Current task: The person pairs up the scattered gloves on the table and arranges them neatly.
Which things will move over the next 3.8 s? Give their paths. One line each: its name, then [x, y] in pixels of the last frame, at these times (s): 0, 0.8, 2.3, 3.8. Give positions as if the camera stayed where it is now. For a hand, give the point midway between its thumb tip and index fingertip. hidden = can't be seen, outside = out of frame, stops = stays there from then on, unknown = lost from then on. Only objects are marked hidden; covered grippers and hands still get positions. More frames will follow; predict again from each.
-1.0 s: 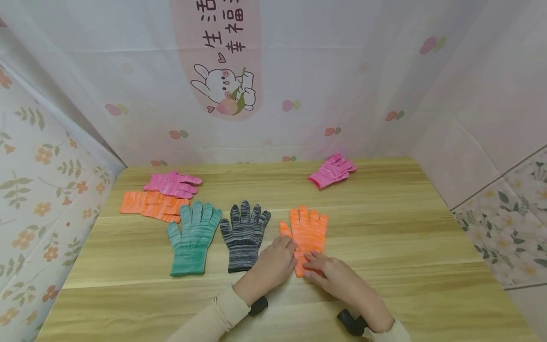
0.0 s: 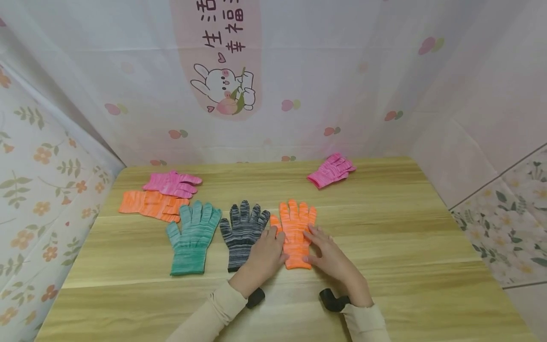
left hand: [288, 251] [267, 226] [148, 207] [126, 209]

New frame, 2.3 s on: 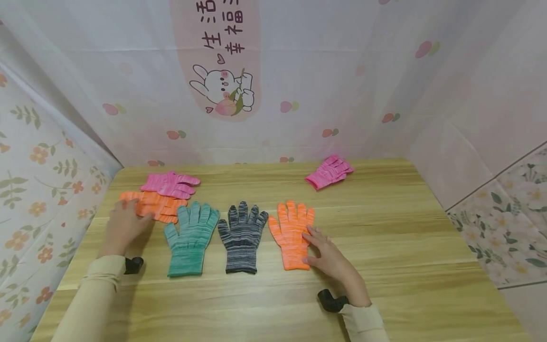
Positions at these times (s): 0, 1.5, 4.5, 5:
orange knit glove: [156, 205] [155, 205] hidden [268, 170]
left hand: [146, 208] [124, 210] unknown

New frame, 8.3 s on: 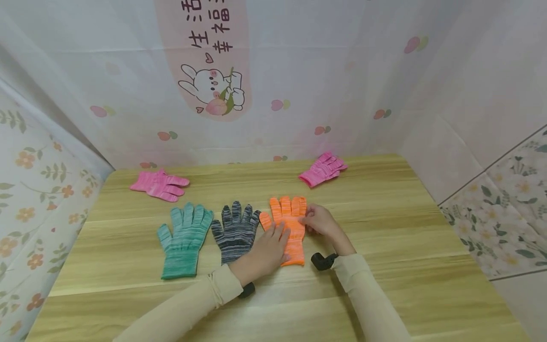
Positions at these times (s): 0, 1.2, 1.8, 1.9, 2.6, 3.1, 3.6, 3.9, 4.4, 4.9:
pink knit glove: [323, 169] [323, 169] [323, 169] [323, 169] [323, 174] [357, 180] [342, 222] stops
left hand: [293, 244] [292, 247] [293, 246] [296, 246] [303, 249] [302, 249] [311, 245] [341, 239] [344, 232] [343, 229]
right hand: [305, 220] [285, 219] [309, 190] [313, 187] [323, 183] [362, 175] [342, 245] [350, 236] [352, 237] [353, 240]

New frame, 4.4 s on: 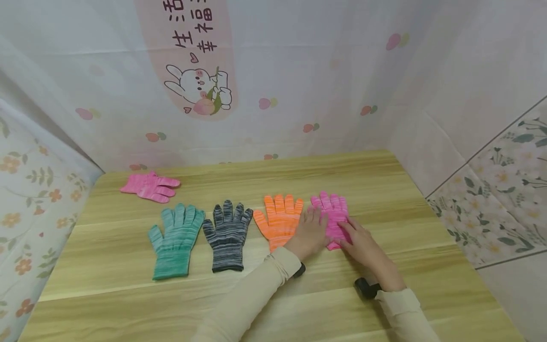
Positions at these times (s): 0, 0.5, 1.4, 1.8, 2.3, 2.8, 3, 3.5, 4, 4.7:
pink knit glove: [150, 186] [150, 186] [151, 185] [153, 190] [131, 192] [156, 177] [204, 178] [297, 174] [314, 173] [338, 210]
left hand: [334, 227] [333, 224] [158, 197] [149, 201] [135, 218] [157, 164] [199, 151] [295, 156] [324, 166] [334, 247]

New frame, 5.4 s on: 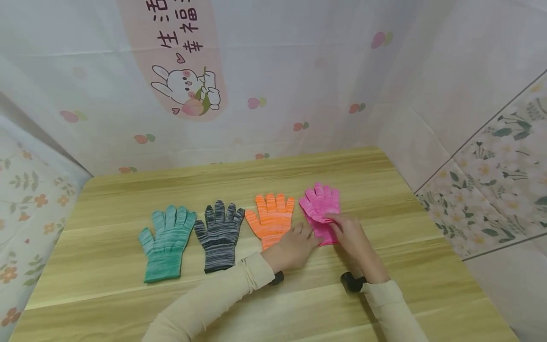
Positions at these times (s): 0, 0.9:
left hand: [319, 246] [321, 230]

